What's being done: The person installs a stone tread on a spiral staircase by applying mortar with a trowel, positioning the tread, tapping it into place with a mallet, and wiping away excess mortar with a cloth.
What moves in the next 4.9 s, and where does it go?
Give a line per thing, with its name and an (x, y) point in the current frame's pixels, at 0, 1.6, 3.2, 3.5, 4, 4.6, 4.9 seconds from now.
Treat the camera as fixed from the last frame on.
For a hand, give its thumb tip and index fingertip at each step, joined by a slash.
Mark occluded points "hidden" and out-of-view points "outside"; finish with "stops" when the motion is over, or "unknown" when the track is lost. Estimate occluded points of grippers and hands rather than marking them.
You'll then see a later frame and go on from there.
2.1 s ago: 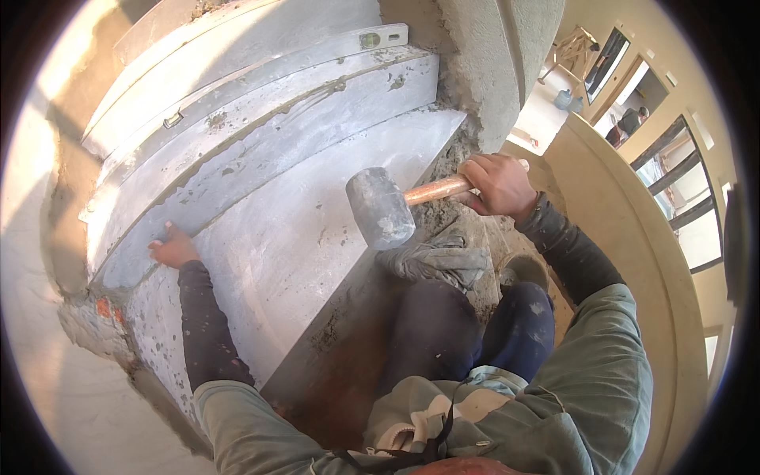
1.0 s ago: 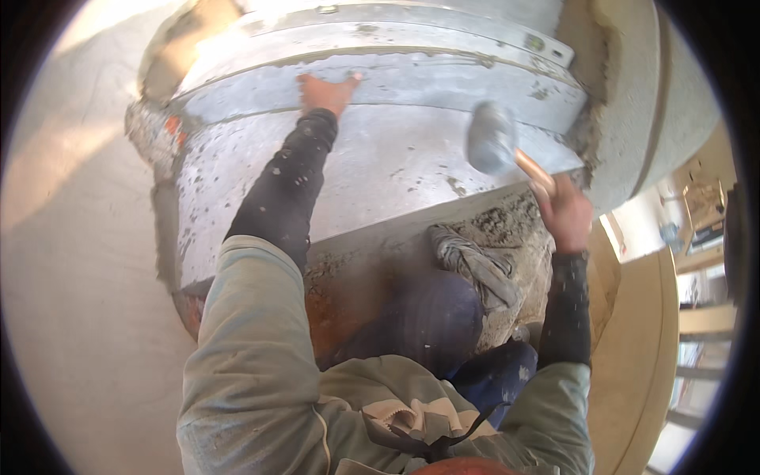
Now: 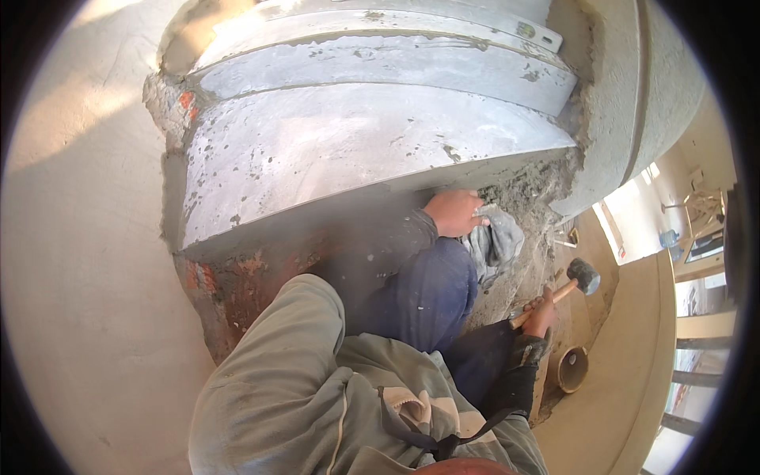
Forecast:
grey-green wiping cloth: (494, 240) (483, 118) (423, 57) (344, 54) (234, 81) (214, 104) (225, 95)
left hand: (483, 226)/(476, 211) (501, 24)/(459, 8) (267, 142)/(266, 123) (267, 136)/(265, 121) (260, 129)/(258, 123) (244, 118)/(233, 109) (252, 122)/(244, 104)
right hand: (550, 285)/(544, 295) (528, 179)/(539, 167) (443, 59)/(455, 42) (361, 57)/(373, 37) (243, 82)/(247, 62) (213, 93)/(225, 67) (251, 91)/(251, 64)

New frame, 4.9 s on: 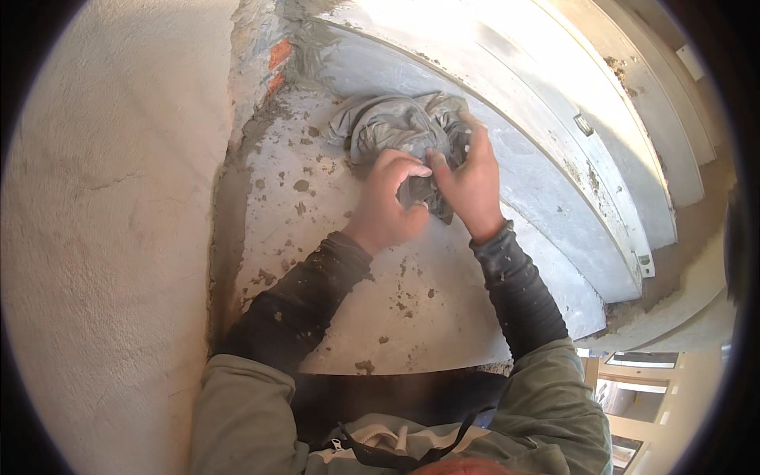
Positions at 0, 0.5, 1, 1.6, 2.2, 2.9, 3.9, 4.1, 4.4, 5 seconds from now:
grey-green wiping cloth: (401, 128) (342, 92) (289, 96) (283, 97) (406, 204) (535, 273) (568, 330) (564, 325) (550, 294) (428, 219)
left hand: (413, 201)/(421, 168) (396, 171)/(373, 136) (361, 155)/(332, 128) (340, 149)/(321, 127) (377, 152)/(372, 127) (476, 215)/(475, 194) (585, 322)/(602, 300) (570, 324)/(580, 300) (546, 275)/(554, 259) (435, 226)/(452, 188)
right hand: (437, 150)/(466, 114) (382, 69)/(382, 46) (307, 60)/(303, 42) (297, 63)/(301, 58) (435, 161)/(431, 163) (583, 279)/(579, 277) (591, 364)/(606, 352) (566, 372)/(577, 361) (563, 391)/(571, 382) (516, 410)/(524, 401)

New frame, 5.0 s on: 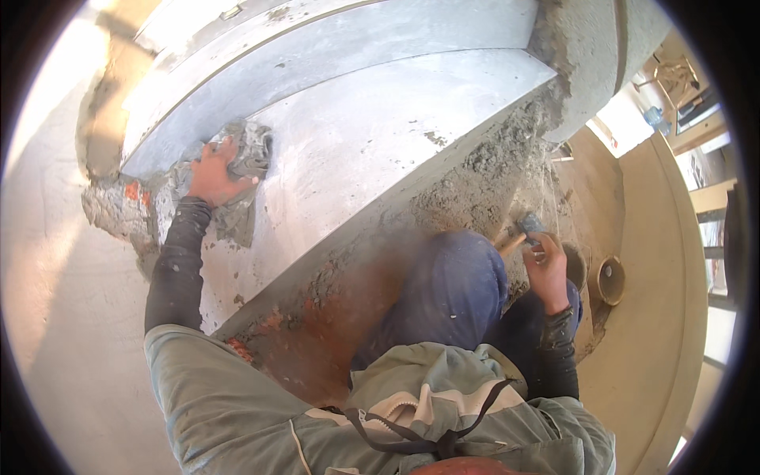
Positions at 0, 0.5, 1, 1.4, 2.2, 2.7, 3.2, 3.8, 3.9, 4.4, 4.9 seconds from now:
grey-green wiping cloth: (237, 178) (450, 103) (363, 121) (228, 167) (228, 172) (222, 183) (285, 147) (332, 129) (292, 138) (349, 113) (494, 101)
left hand: (241, 178)/(236, 145) (471, 78)/(465, 61) (352, 100)/(350, 73) (216, 154)/(212, 145) (196, 168)/(195, 149) (196, 174)/(189, 171) (264, 121)/(250, 126) (313, 105)/(300, 88) (267, 122)/(256, 110) (351, 81)/(332, 81) (548, 85)/(533, 71)
right hand: (528, 252)/(531, 235) (506, 250)/(508, 237) (515, 251)/(515, 240) (508, 255)/(509, 244) (514, 253)/(516, 245) (510, 257)/(514, 247) (503, 248)/(503, 237) (524, 251)/(526, 242) (521, 250)/(523, 240) (508, 262)/(507, 250) (511, 257)/(511, 242)

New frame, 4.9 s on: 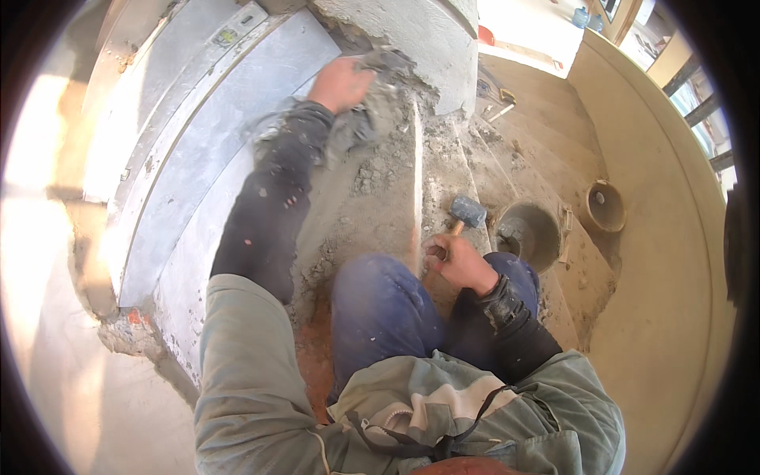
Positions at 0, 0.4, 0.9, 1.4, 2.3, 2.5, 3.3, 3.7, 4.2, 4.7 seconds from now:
rubber mallet with wooden handle: (465, 214) (465, 214) (465, 214) (465, 214) (465, 214) (465, 214) (464, 221) (463, 225) (482, 206) (474, 188)
grey-green wiping cloth: (350, 119) (536, 173) (680, 299) hidden hidden hidden hidden hidden hidden hidden
left hand: (375, 73)/(363, 67) (539, 160)/(524, 143) (516, 255)/(525, 221) (365, 284)/(368, 255) (237, 191)/(207, 189) (253, 152)/(208, 174) (240, 150)/(194, 192) (246, 142)/(198, 182) (242, 145)/(195, 186) (240, 145)/(194, 188)
right hand: (430, 260)/(428, 244) (482, 239)/(544, 200) (669, 288)/(692, 289) unknown

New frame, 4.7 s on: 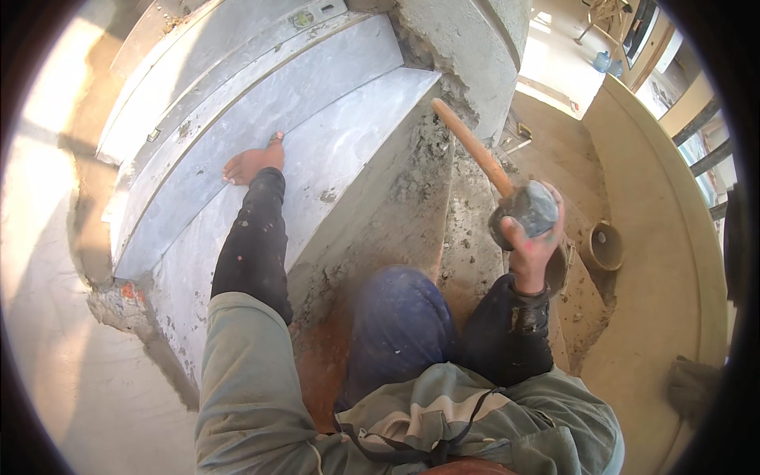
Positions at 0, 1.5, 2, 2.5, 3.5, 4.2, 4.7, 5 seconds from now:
rubber mallet with wooden handle: (522, 208) (379, 176) (369, 240) (280, 254) (208, 259) (203, 268) (239, 268) (181, 331)
left hand: (277, 135)/(222, 170) (282, 137)/(225, 171) (236, 178)/(202, 198) (234, 182)/(207, 195) (223, 167)/(192, 202) (215, 168)/(181, 199) (212, 174)/(177, 201) (209, 182)/(172, 215)
right hand: (506, 220)/(538, 185) (367, 199)/(394, 156) (366, 264)/(377, 220) (294, 265)/(288, 225) (242, 280)/(211, 243) (234, 273)/(199, 242) (269, 275)/(235, 243) (206, 327)/(177, 317)

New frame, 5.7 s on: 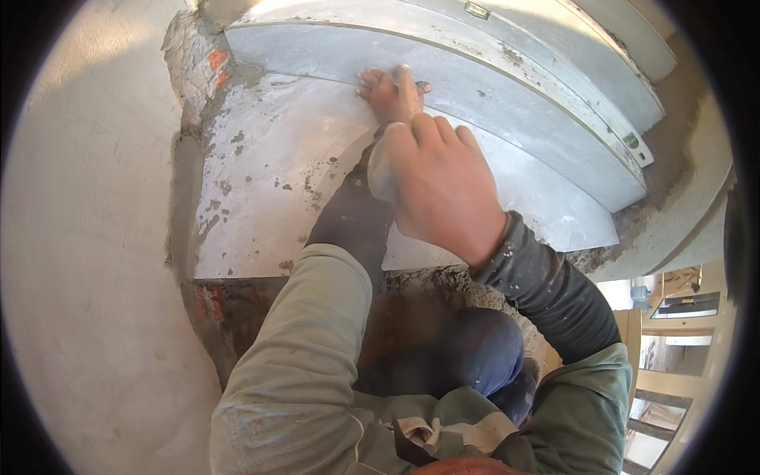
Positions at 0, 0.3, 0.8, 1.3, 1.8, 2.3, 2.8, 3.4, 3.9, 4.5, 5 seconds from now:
rubber mallet with wooden handle: (385, 160) (578, 316) (606, 384) (592, 391) (578, 432) outside outside (435, 454) (449, 434) (514, 459) hidden
left hand: (427, 87)/(372, 69) (445, 87)/(375, 51) (472, 96)/(425, 42) (549, 310)/(570, 304) (420, 363)/(406, 343) (490, 363)/(500, 334) (526, 386)/(548, 379) (527, 381)/(541, 369) (513, 365)/(530, 341) (502, 366)/(517, 344) (497, 371)/(518, 358)
right hand: (423, 191)/(418, 155) (559, 333)/(595, 299) (578, 387)/(605, 379) (568, 389)/(591, 381) (555, 425)/(571, 425) (492, 473)/(498, 473) outside (414, 463)/(424, 460) (424, 447)/(424, 447) unknown

